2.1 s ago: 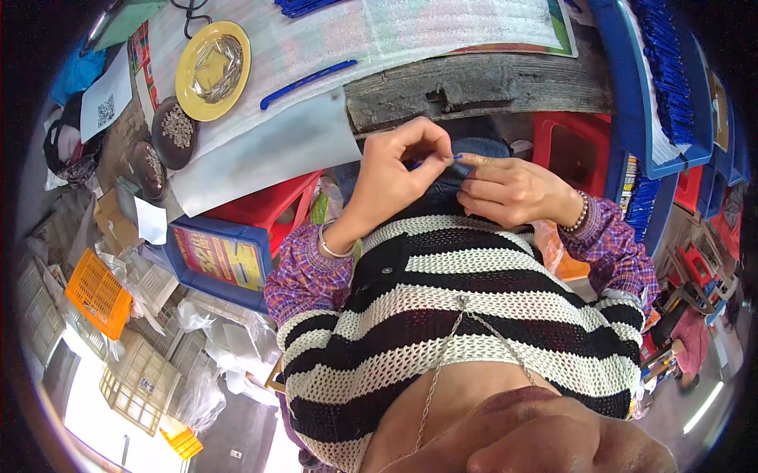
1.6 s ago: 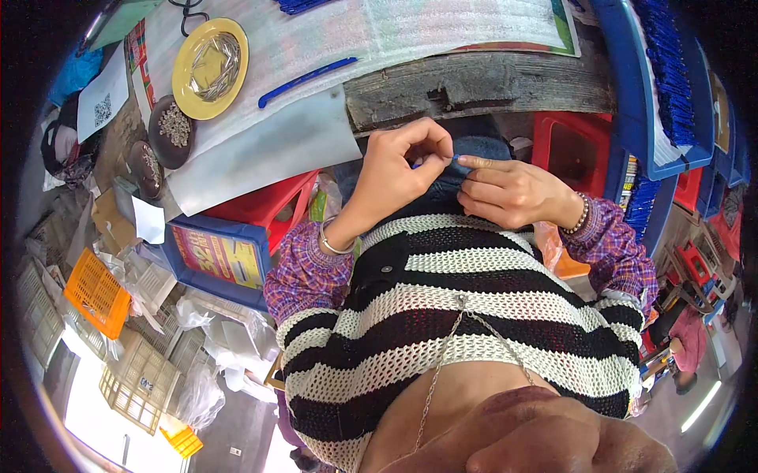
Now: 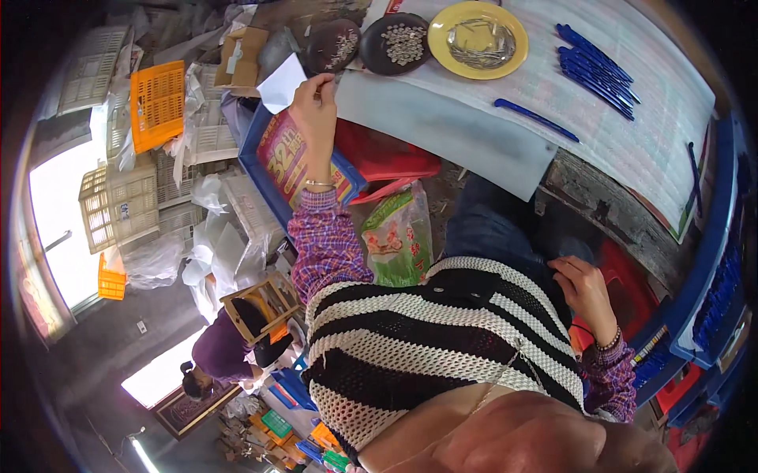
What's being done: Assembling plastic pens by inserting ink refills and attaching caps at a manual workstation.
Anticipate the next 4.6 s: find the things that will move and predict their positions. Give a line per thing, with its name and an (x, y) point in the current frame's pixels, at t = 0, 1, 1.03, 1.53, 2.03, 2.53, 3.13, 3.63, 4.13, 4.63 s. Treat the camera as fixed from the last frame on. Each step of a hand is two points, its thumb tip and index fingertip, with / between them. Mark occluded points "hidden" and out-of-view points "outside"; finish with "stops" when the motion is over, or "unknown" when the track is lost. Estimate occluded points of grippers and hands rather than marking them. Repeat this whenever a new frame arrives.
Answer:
long blue plastic stick with curved end: (537, 118) (531, 115) (531, 115) (540, 116) (482, 130) (450, 137) (458, 138) (481, 133) (566, 178) (579, 194)
tiny silver metal fitting: hidden hidden hidden hidden hidden hidden (425, 57) (499, 99) (574, 186) (588, 195)
left hand: (331, 82)/(332, 76) (559, 135)/(571, 130) (558, 135)/(571, 130) (559, 125)/(570, 120) (494, 136)/(500, 128) (447, 143)/(449, 128) (454, 142)/(458, 130) (480, 142)/(483, 125) (559, 182)/(567, 170) (575, 196)/(583, 187)
right hand: (561, 277)/(556, 265) (558, 285)/(558, 272) (558, 285)/(558, 272) (560, 282)/(558, 269) (566, 243)/(557, 224) (460, 75)/(435, 64) (438, 59)/(431, 54) (511, 101)/(508, 94) (575, 199)/(578, 194) (586, 205)/(589, 200)

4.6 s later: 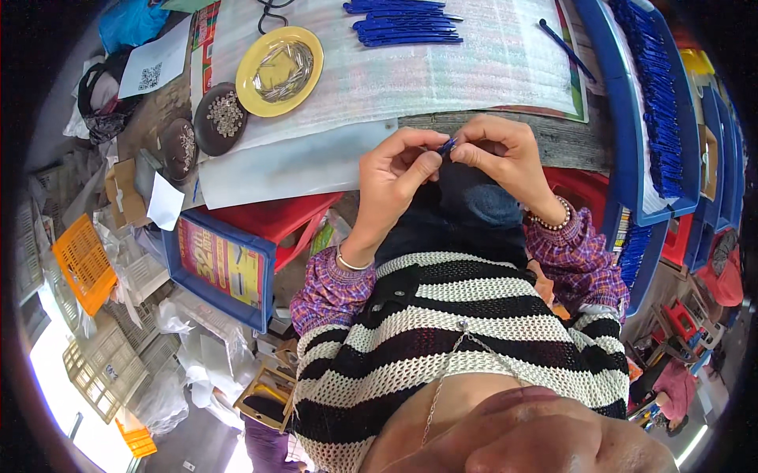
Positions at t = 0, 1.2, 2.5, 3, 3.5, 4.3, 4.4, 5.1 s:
long blue plastic stick with curved end: (444, 149) (446, 145) (449, 146) (450, 150) (277, 189) (439, 146) (440, 148) (456, 161)
left hand: (439, 154)/(442, 140) (439, 150)/(442, 137) (444, 152)/(450, 139) (446, 157)/(451, 145) (309, 165)/(314, 159) (430, 148)/(433, 138) (434, 151)/(438, 141) (448, 167)/(454, 158)
right hand: (456, 155)/(458, 148) (456, 146)/(452, 144) (463, 144)/(461, 139) (460, 148)/(467, 149) (456, 156)/(456, 163) (460, 158)/(452, 151) (458, 158)/(452, 149) (469, 172)/(467, 159)

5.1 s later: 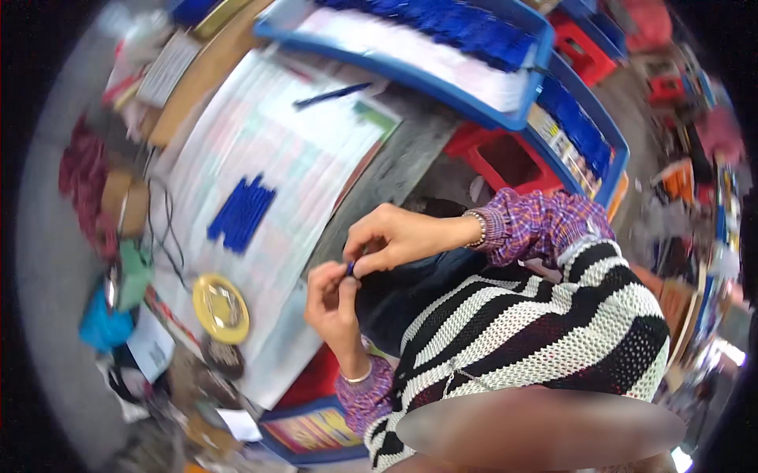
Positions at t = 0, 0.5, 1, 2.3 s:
long blue plastic stick with curved end: (351, 270) (402, 238) (413, 248) (463, 219)
left hand: (353, 276)/(348, 269) (403, 254)/(387, 228) (416, 250)/(398, 227) (437, 255)/(436, 241)
right hand: (362, 270)/(356, 260) (405, 226)/(399, 229) (415, 226)/(408, 230) (431, 181)/(432, 193)

